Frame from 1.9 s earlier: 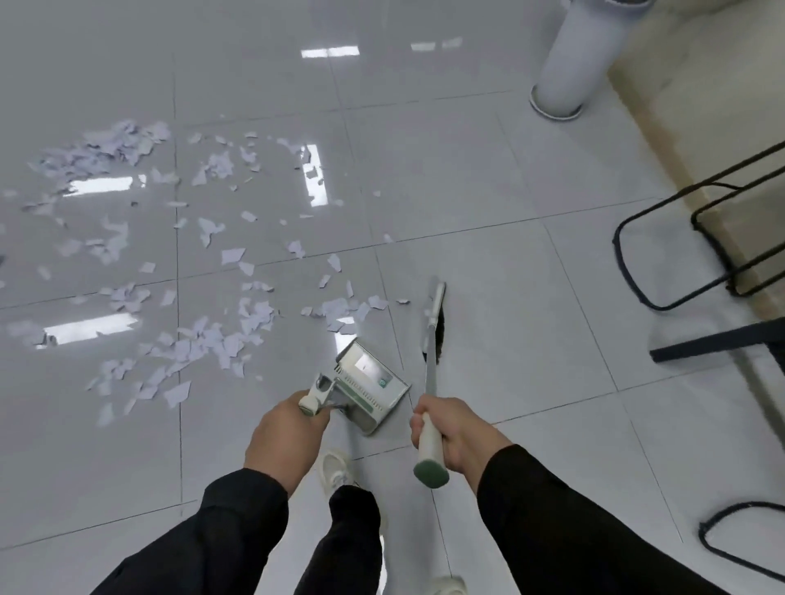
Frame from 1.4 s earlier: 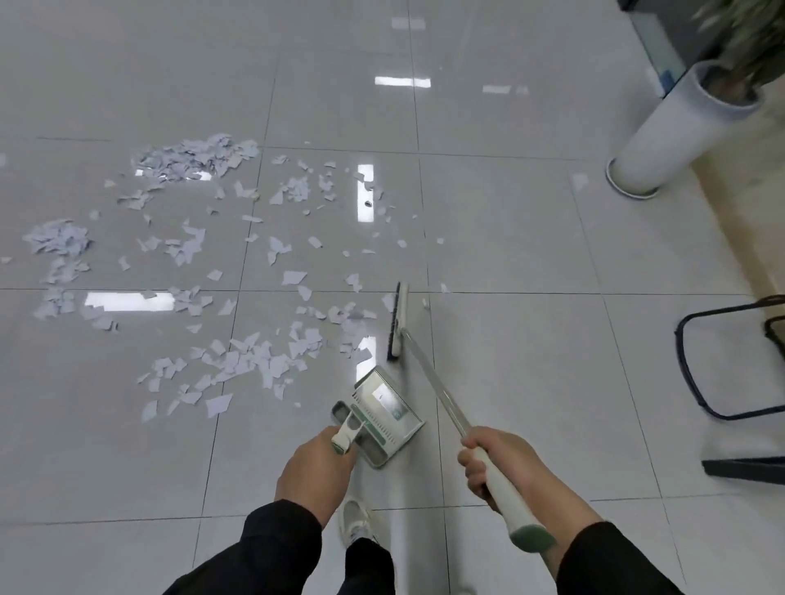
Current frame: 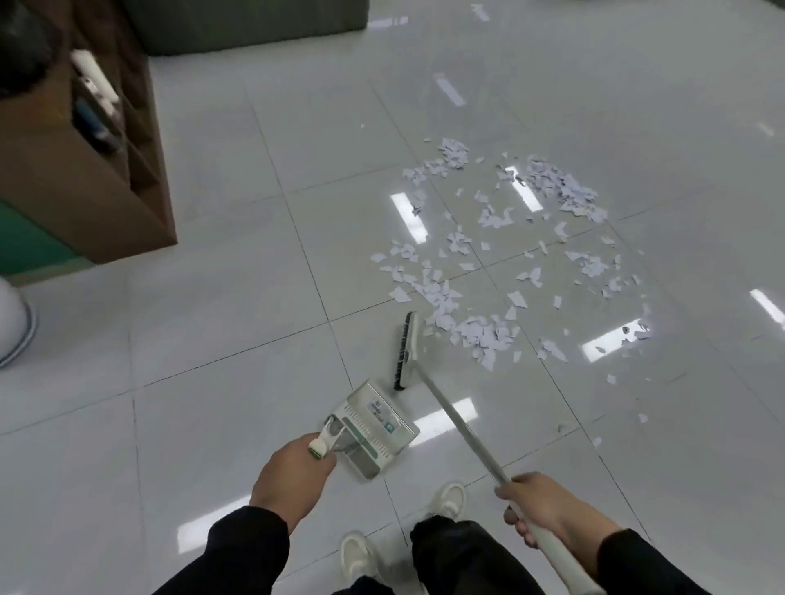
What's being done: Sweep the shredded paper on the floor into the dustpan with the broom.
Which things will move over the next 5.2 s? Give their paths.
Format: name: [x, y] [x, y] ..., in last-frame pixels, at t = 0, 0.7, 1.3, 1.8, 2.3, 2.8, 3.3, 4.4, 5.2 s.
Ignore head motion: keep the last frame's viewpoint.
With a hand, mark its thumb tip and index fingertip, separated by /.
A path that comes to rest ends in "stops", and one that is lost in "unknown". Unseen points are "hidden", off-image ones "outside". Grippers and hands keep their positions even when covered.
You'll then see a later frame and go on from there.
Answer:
broom with white and green handle: [460, 423] [585, 328] [505, 237] [393, 220] [472, 224] [387, 187] [474, 222] [647, 295] [698, 386]
long-handled white dustpan: [368, 429] [441, 360] [431, 252] [325, 199] [339, 190] [343, 180] [378, 183] [511, 259] [597, 229]
shredded white paper scraps: [503, 252] [543, 224] [553, 161] [474, 153] [492, 148] [487, 146] [514, 143] [637, 163] [524, 224]
left hand: [327, 451]/[325, 466] [405, 367]/[406, 387] [388, 256]/[387, 270] [291, 205]/[293, 210] [303, 187]/[302, 196] [307, 180]/[302, 191] [343, 183]/[340, 191] [472, 243]/[467, 253] [574, 215]/[566, 218]
right hand: [501, 495]/[502, 503] [627, 360]/[624, 364] [531, 263]/[527, 266] [411, 239]/[411, 247] [483, 247]/[485, 249] [395, 210]/[395, 214] [481, 241]/[480, 246] [665, 327]/[665, 326] [688, 416]/[688, 415]

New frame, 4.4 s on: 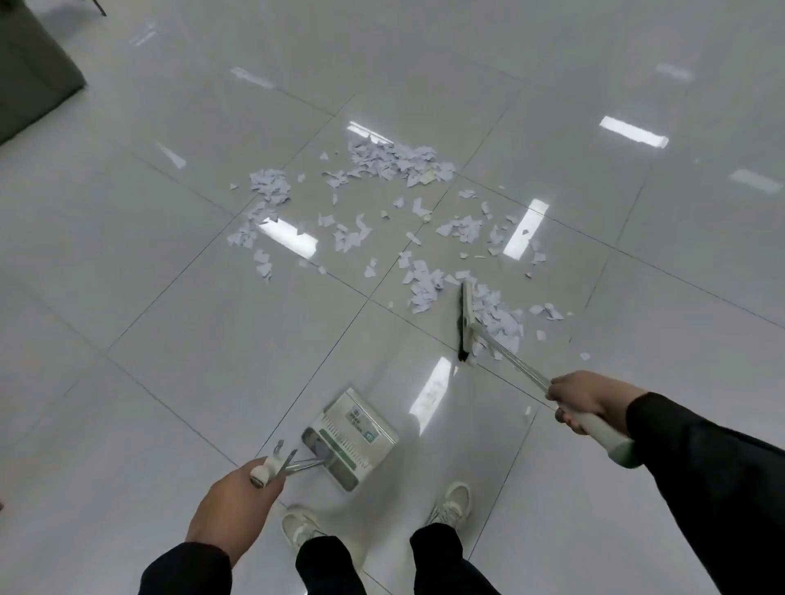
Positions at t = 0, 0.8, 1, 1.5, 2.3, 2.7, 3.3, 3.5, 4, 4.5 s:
broom with white and green handle: [518, 363] [624, 465] [511, 386] [468, 280] [604, 311] [554, 191] [420, 141] [309, 140] [80, 165] [167, 161]
long-handled white dustpan: [346, 439] [422, 321] [392, 279] [367, 235] [469, 197] [483, 165] [327, 149] [231, 166] [11, 194] [6, 161]
shredded white paper scraps: [411, 245] [376, 223] [376, 223] [376, 223] [376, 223] [437, 101] [386, 207] [386, 207] [386, 207] [289, 144]
left hand: [281, 470]/[282, 488] [388, 319]/[381, 331] [357, 281]/[350, 290] [341, 235]/[333, 245] [434, 194]/[432, 199] [437, 161]/[437, 164] [280, 156]/[278, 173] [180, 175]/[182, 190] outside outside
right hand: [555, 399]/[555, 400] [637, 537]/[637, 539] [512, 425]/[509, 425] [457, 331]/[451, 332] [591, 341]/[588, 342] [544, 214]/[541, 217] [409, 169]/[408, 173] [310, 173]/[311, 179] [106, 183]/[107, 187] [186, 171]/[183, 174]

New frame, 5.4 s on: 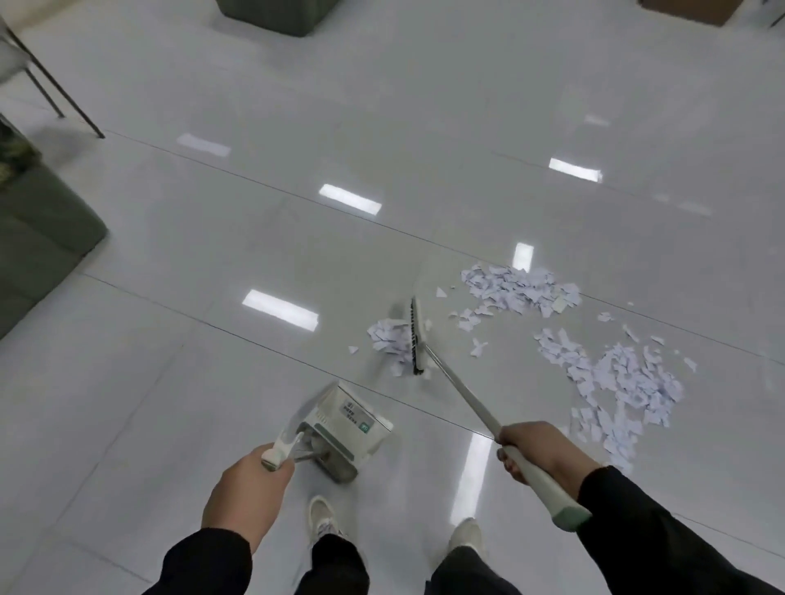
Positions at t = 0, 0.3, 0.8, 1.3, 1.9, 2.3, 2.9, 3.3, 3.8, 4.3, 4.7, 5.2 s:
broom with white and green handle: [466, 394] [357, 365] [501, 332] [569, 279] [487, 209] [568, 206] [596, 154] [633, 175] [623, 129] [546, 171] [599, 163] [682, 172]
long-handled white dustpan: [340, 432] [283, 397] [355, 317] [443, 239] [407, 173] [443, 159] [538, 105] [569, 102] [591, 92] [593, 104] [641, 108] [695, 116]
shredded white paper scraps: [558, 343] [558, 343] [572, 302] [617, 254] [571, 207] [598, 202] [663, 172] [636, 259] [607, 327] [607, 327] [607, 327] [643, 301]
left hand: [286, 454]/[287, 475] [237, 422]/[241, 434] [309, 318]/[308, 330] [393, 229]/[388, 239] [370, 165]/[368, 171] [408, 142]/[405, 145] [509, 89]/[504, 94] [544, 88]/[541, 90] [585, 79]/[580, 84] [602, 87]/[596, 86] [645, 91]/[638, 90] [697, 109]/[694, 104]
right hand: [501, 447]/[500, 449] [376, 396]/[375, 399] [527, 362]/[529, 366] [593, 310]/[593, 315] [502, 227]/[502, 232] [577, 216]/[574, 226] [604, 166]/[602, 169] [638, 185]/[632, 192] [606, 128]/[595, 135] [527, 163]/[520, 166] [588, 158]/[588, 157] [663, 164]/[661, 165]

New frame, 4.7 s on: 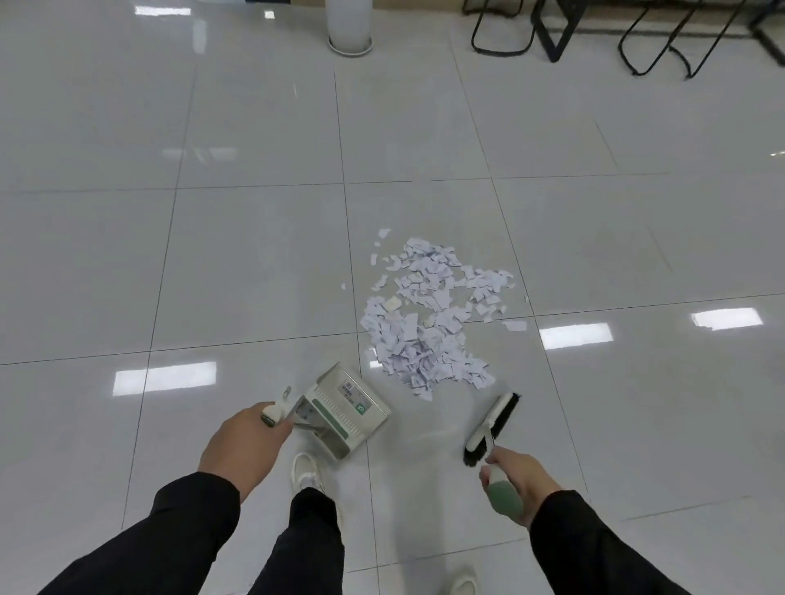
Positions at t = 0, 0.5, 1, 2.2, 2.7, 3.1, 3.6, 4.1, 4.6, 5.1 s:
broom with white and green handle: [489, 444] [486, 332] [627, 288] [671, 310] [661, 309] [736, 223] [679, 137] [593, 138] [597, 80] [561, 56]
long-handled white dustpan: [340, 411] [343, 371] [390, 335] [430, 386] [501, 418] [526, 367] [513, 295] [506, 281] [524, 274] [530, 260]
shredded white paper scraps: [427, 315] [428, 299] [450, 297] [450, 297] [453, 308] [425, 308] [425, 308] [425, 308] [584, 145] [443, 285]
left hand: [292, 415]/[289, 429] [312, 320]/[311, 327] [415, 267]/[411, 278] [557, 399]/[563, 417] [643, 411]/[661, 430] [668, 315]/[679, 329] [619, 226]/[625, 237] [605, 185]/[607, 195] [647, 156]/[662, 151] [670, 152]/[677, 149]
right hand: [490, 467]/[486, 466] [499, 361]/[501, 363] [635, 313]/[635, 317] [705, 338]/[705, 344] [691, 320]/[686, 322] [777, 228]/[774, 236] [718, 147]/[716, 151] [616, 149]/[614, 151] [620, 68]/[623, 68] [577, 47]/[582, 46]

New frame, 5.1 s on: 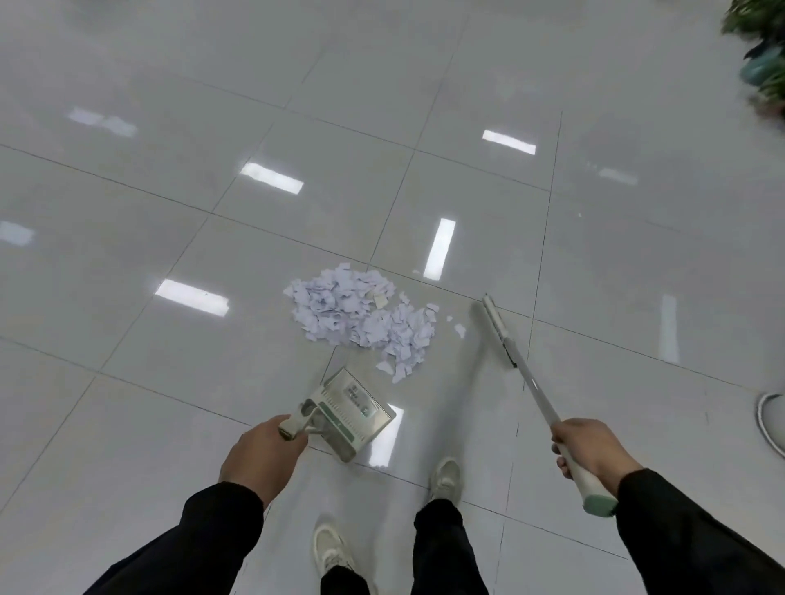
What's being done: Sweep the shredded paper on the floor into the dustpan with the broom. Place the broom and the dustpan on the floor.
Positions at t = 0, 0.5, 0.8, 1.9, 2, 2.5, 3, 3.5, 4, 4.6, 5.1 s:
broom with white and green handle: [540, 395] [526, 355] [518, 367] [506, 341] [511, 338] [634, 272] [753, 197] [756, 143] outside [761, 106] [717, 144]
long-handled white dustpan: [346, 413] [379, 398] [399, 386] [399, 394] [399, 380] stops
left hand: [301, 430]/[300, 447] [387, 396]/[388, 413] [423, 356]/[423, 371] [415, 362]/[376, 350] [408, 340]/[377, 329] [499, 247]/[478, 242] [621, 167]/[597, 167] [611, 127]/[592, 132] [659, 105]/[641, 110] [689, 123]/[673, 129] [691, 111]/[673, 117]
right hand: [559, 441]/[557, 447] [541, 393]/[545, 396] [553, 410]/[556, 411] [538, 347]/[519, 345] [545, 344]/[524, 343] [675, 288]/[651, 286] [778, 216]/[774, 213] [781, 162]/[776, 160] outside [768, 123]/[767, 125] [738, 163]/[730, 173]

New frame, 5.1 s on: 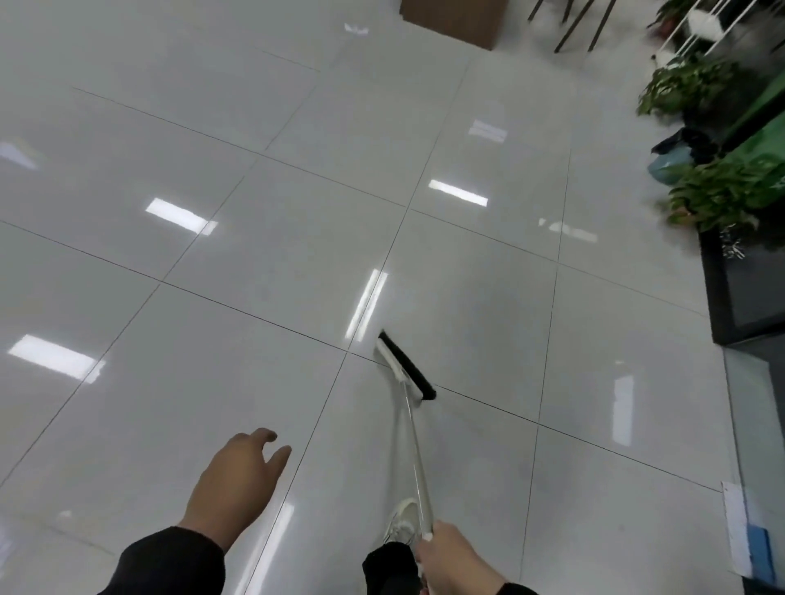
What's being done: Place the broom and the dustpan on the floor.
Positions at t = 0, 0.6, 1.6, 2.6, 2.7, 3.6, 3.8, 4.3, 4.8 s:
broom with white and green handle: [415, 448] outside outside outside outside [548, 277] [546, 205] [513, 179] [413, 260]
left hand: [285, 446]/[273, 436] outside outside outside outside [362, 287]/[352, 289] [394, 237]/[384, 243] [397, 204]/[386, 214] [344, 302]/[332, 309]
right hand: [413, 532]/[419, 528] outside outside outside outside [565, 306]/[564, 312] [563, 223]/[562, 232] [525, 203]/[524, 205] [445, 291]/[441, 292]

